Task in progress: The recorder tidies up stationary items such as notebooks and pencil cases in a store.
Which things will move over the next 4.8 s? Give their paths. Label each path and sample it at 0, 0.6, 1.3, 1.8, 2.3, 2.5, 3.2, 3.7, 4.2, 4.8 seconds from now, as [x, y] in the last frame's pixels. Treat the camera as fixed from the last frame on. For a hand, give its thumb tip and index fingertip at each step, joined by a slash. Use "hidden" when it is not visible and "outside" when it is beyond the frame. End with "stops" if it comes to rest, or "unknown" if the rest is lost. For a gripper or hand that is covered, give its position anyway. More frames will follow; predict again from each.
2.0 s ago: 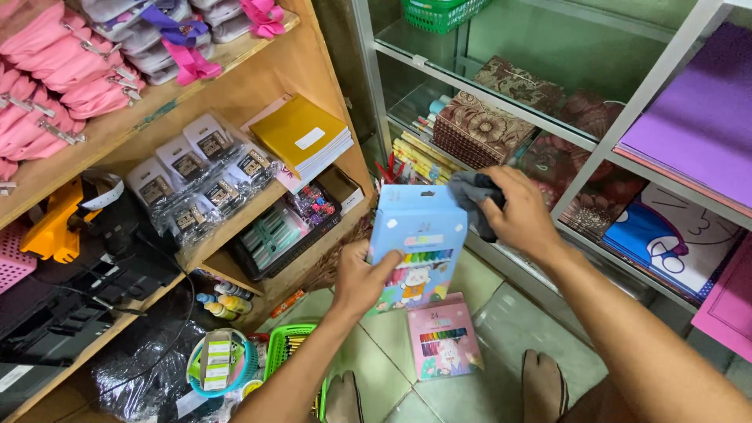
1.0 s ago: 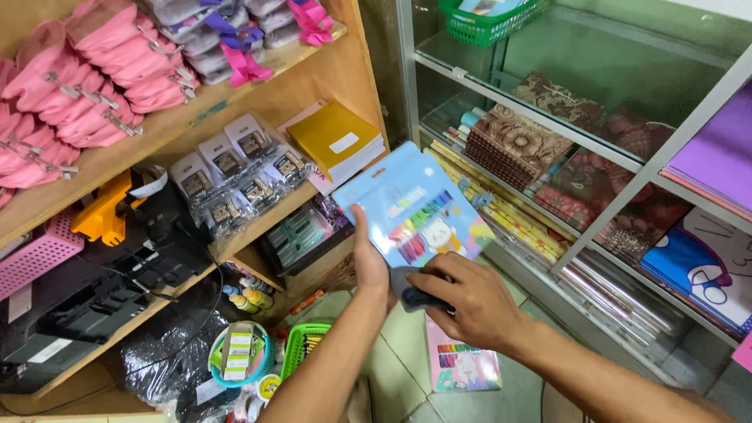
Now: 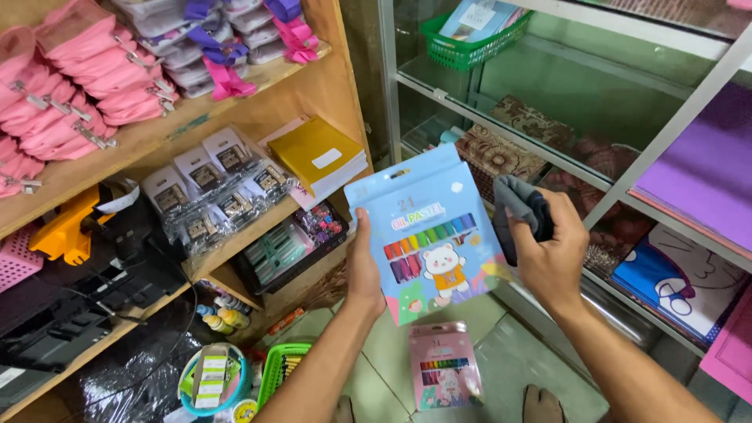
blue oil pastel box: [427, 233] [444, 265] [411, 240] [447, 290] [427, 295] [431, 284] [417, 261] [441, 245] [433, 285] [414, 253]
dark gray cloth: [519, 211] [465, 224] [485, 231] [469, 261] [446, 269] [461, 257] [509, 213] [503, 225] [510, 213] [475, 241]
left hand: [361, 214]/[395, 204] [452, 263]/[437, 276] [373, 224]/[381, 224] [424, 276]/[402, 205] [442, 288]/[438, 260] [434, 287]/[431, 267] [391, 253]/[386, 249] [385, 228]/[335, 197] [421, 257]/[415, 245] [380, 230]/[375, 223]
right hand: [515, 210]/[525, 190] [496, 234]/[475, 206] [459, 248]/[461, 226] [475, 284]/[461, 256] [432, 297]/[436, 254] [448, 292]/[449, 247] [487, 219]/[490, 192] [489, 245]/[483, 213] [489, 221]/[485, 205] [454, 262]/[452, 246]

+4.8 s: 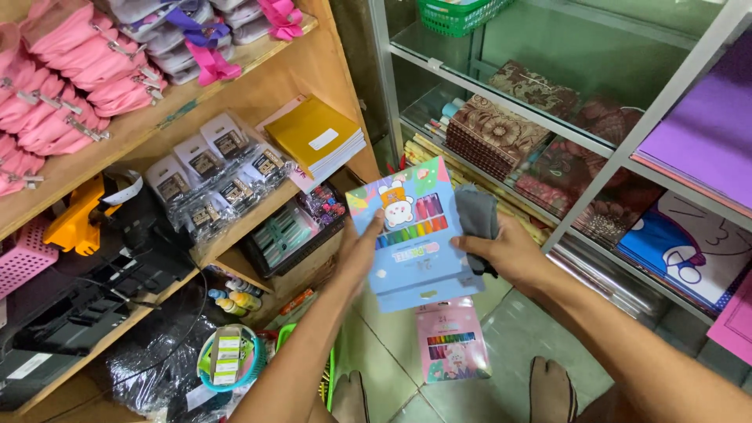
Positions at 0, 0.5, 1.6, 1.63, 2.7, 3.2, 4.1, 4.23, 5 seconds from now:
blue oil pastel box: [415, 235] [438, 230] [442, 237] [445, 237] [434, 227] [425, 235] [440, 230] [438, 230] [444, 259]
dark gray cloth: [476, 221] [412, 273] [476, 194] [481, 193] [497, 198] [490, 206] [522, 205] [514, 205] [491, 192]
left hand: [379, 214]/[375, 207] [397, 219]/[431, 237] [432, 260]/[434, 238] [432, 262]/[436, 235] [413, 227]/[417, 217] [346, 203]/[368, 196] [404, 218]/[410, 220] [407, 215]/[406, 214] [392, 234]/[434, 223]
right hand: [454, 243]/[452, 227] [418, 295]/[410, 241] [492, 207]/[470, 176] [497, 205]/[477, 173] [487, 193]/[481, 185] [466, 222]/[466, 207] [514, 198]/[504, 188] [485, 213]/[483, 204] [477, 203]/[510, 157]

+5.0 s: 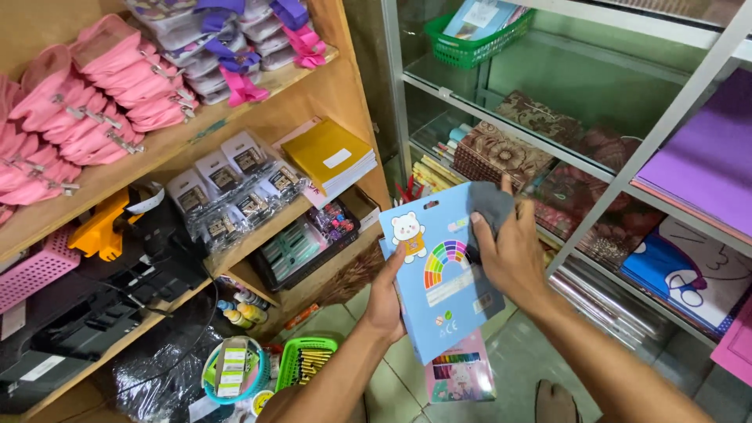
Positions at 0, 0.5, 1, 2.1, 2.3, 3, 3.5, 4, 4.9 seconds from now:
blue oil pastel box: [444, 270] [437, 283] [401, 232] [382, 232] [386, 239] [366, 226] [392, 232] [464, 294] [465, 248]
dark gray cloth: [489, 209] [469, 204] [393, 286] [431, 266] [440, 256] [432, 284] [431, 267] [513, 211] [534, 196]
left hand: [396, 245]/[435, 236] [411, 252]/[447, 245] [343, 221]/[386, 207] [316, 218]/[358, 195] [328, 219]/[369, 200] [333, 226]/[352, 199] [365, 226]/[388, 212] [456, 289]/[471, 281] [405, 238]/[375, 207]
right hand: [476, 219]/[506, 177] [467, 217]/[475, 176] [408, 317]/[388, 281] [451, 294]/[423, 247] [448, 277]/[446, 225] [428, 274]/[425, 281] [439, 282]/[443, 257] [502, 216]/[512, 180] [518, 214]/[509, 213]

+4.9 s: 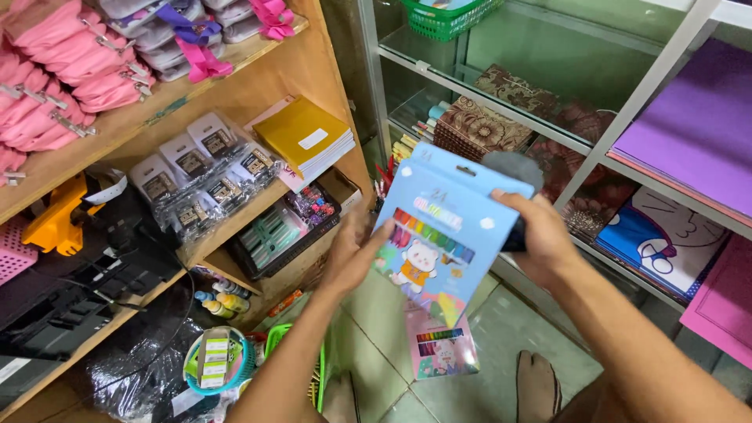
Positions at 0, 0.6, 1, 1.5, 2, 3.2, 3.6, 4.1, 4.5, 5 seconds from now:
blue oil pastel box: [447, 231] [444, 215] [420, 199] [432, 212] [407, 182] [517, 118] [543, 111] [569, 87] [579, 79] [613, 70]
dark gray cloth: [515, 176] [506, 164] [472, 170] [476, 179] [503, 187] [574, 164] [571, 159] [519, 155] [529, 149] [616, 136]
left hand: [385, 224]/[353, 193] [407, 235]/[394, 223] [386, 230]/[378, 223] [400, 231]/[391, 222] [366, 211]/[362, 210] [469, 215]/[443, 186] [485, 172]/[479, 130] [517, 129]/[511, 108] [530, 109]/[530, 98] [554, 97]/[554, 88]
right hand: [499, 195]/[490, 194] [509, 186]/[520, 145] [479, 191]/[479, 156] [481, 197]/[487, 155] [509, 209]/[507, 185] [540, 158]/[549, 145] [540, 172]/[584, 144] [534, 179]/[541, 139] [553, 177]/[561, 139] [633, 150]/[617, 121]

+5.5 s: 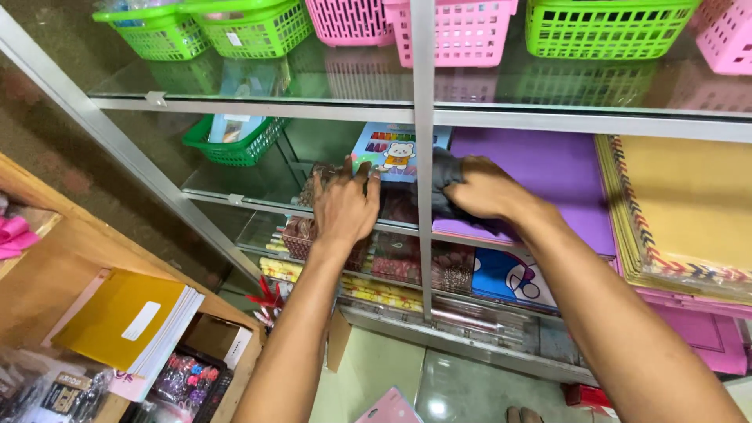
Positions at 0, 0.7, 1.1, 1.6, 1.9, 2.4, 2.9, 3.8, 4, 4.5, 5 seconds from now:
blue oil pastel box: [394, 153] [391, 142] [373, 158] stops
dark gray cloth: [448, 182] [417, 181] [476, 266] [391, 395] [379, 384] [363, 316] [310, 389] [385, 292] outside [385, 296] outside
pink oil pastel box: [390, 410] [390, 410] [390, 410] [390, 410] [392, 410] [354, 368] [324, 344] [315, 360] [339, 346] [305, 365] [334, 348]
left hand: [378, 173]/[370, 163] [382, 167]/[371, 146] [307, 290]/[300, 263] [359, 398]/[337, 404] outside [334, 398]/[321, 380] [313, 407]/[302, 352] [294, 407]/[291, 381] [313, 418]/[308, 394] [285, 410]/[280, 386] [312, 412]/[303, 383]
right hand: [444, 180]/[447, 181] [428, 172]/[424, 142] [471, 277]/[468, 253] [410, 409]/[397, 389] [395, 393]/[385, 377] [382, 339]/[378, 309] [335, 416]/[308, 363] [375, 314]/[383, 278] outside/[277, 422] [384, 308]/[371, 286] outside/[284, 402]

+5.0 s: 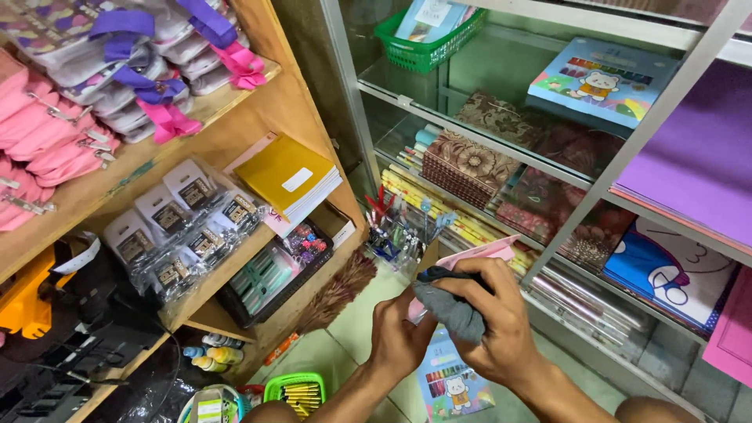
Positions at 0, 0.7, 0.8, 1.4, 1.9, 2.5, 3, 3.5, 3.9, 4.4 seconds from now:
dark gray cloth: [449, 305] [517, 254] [511, 261] [444, 309] [503, 237] [482, 254] [460, 326] [562, 232] [484, 274] [474, 269]
pink oil pastel box: [468, 264] [433, 270] [434, 275] [425, 260] [464, 321] [453, 323] [483, 285] [432, 270] [446, 292] [472, 302]
left hand: [436, 308]/[433, 282] [405, 276]/[408, 268] [397, 272]/[409, 266] [410, 290]/[446, 285] [433, 307]/[441, 293] [462, 334]/[455, 318] [429, 328]/[448, 278] [402, 283]/[403, 266] [401, 283]/[413, 266] [383, 291]/[432, 295]
right hand: [439, 307]/[441, 280] [513, 237]/[504, 232] [484, 253]/[479, 245] [428, 327]/[438, 283] [479, 253]/[503, 204] [479, 284]/[481, 229] [484, 338]/[458, 297] [547, 241]/[548, 228] [478, 299]/[497, 230] [475, 299]/[480, 256]

